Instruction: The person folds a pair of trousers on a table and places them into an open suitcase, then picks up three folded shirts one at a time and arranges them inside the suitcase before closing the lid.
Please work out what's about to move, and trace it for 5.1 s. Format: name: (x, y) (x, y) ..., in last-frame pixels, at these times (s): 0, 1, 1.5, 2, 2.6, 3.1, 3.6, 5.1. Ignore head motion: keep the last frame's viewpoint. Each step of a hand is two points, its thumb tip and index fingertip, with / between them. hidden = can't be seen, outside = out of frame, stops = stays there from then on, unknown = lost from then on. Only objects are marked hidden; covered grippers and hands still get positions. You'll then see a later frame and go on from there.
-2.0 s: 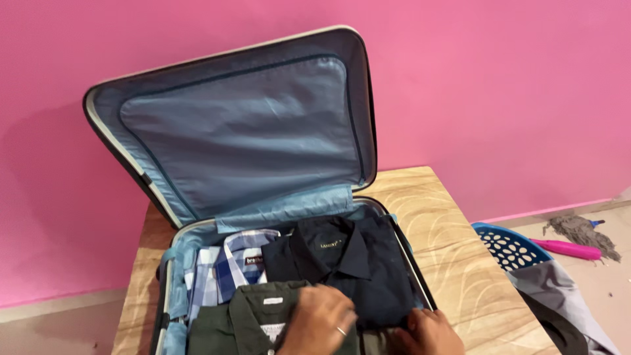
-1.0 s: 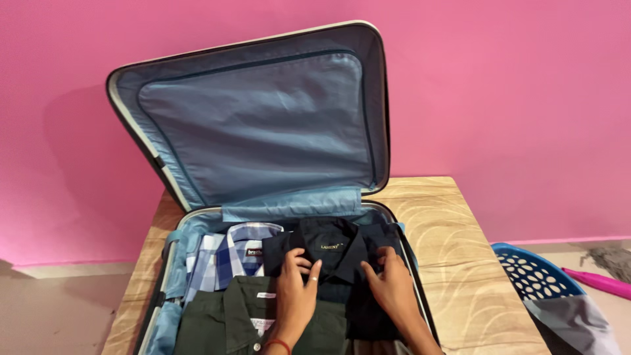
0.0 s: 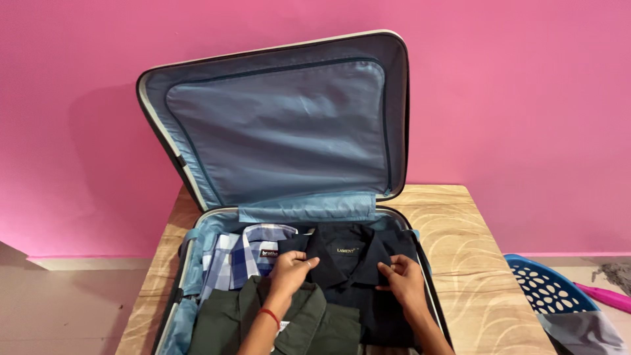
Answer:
dark navy folded shirt: (350, 280) (322, 278) (339, 270) (365, 254) (332, 240) (334, 271) (332, 275) (352, 267)
left hand: (319, 262)/(307, 260) (265, 279)/(262, 259) (367, 340)/(345, 279) (329, 228)/(354, 213) (301, 278)/(330, 257) (307, 317)/(323, 293) (302, 233)/(284, 218) (261, 120)/(243, 89)
right hand: (380, 262)/(384, 262) (343, 347)/(336, 299) (399, 298)/(380, 276) (419, 222)/(410, 206) (387, 274)/(368, 254) (380, 320)/(357, 292) (370, 251)/(388, 226) (398, 103)/(409, 66)

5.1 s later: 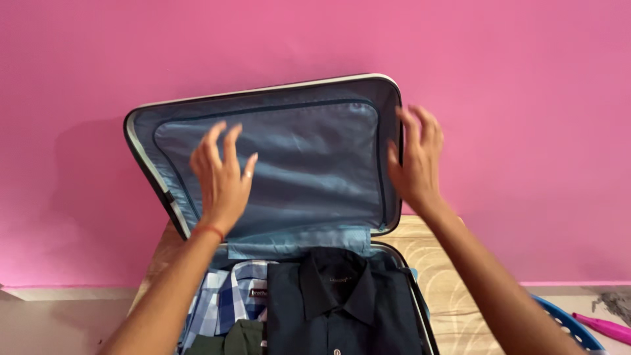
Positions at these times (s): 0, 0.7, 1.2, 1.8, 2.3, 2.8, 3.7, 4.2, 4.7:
dark hard-shell suitcase with blue lining: (288, 225) (298, 232) (301, 264) (303, 317) (295, 318) (289, 306) (267, 299) (261, 294) (276, 303)
left hand: (257, 158)/(239, 129) (233, 126)/(235, 111) (237, 219)/(241, 213) outside outside (365, 322)/(349, 272) (373, 305)/(362, 258) outside outside
right hand: (392, 143)/(401, 110) (382, 119)/(385, 108) (458, 220)/(463, 203) outside outside (402, 295)/(402, 257) (400, 270)/(388, 265) outside/(416, 352) outside

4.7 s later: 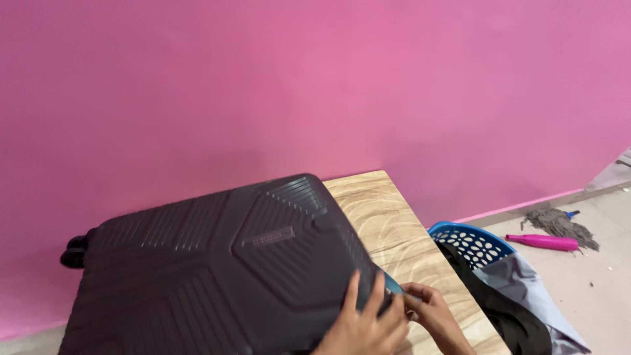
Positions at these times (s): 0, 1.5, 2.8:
left hand: (400, 338)/(398, 315) (290, 320)/(277, 266) (195, 260)/(175, 231)
right hand: (402, 298)/(395, 296) (368, 273)/(364, 269) (318, 179)/(308, 190)

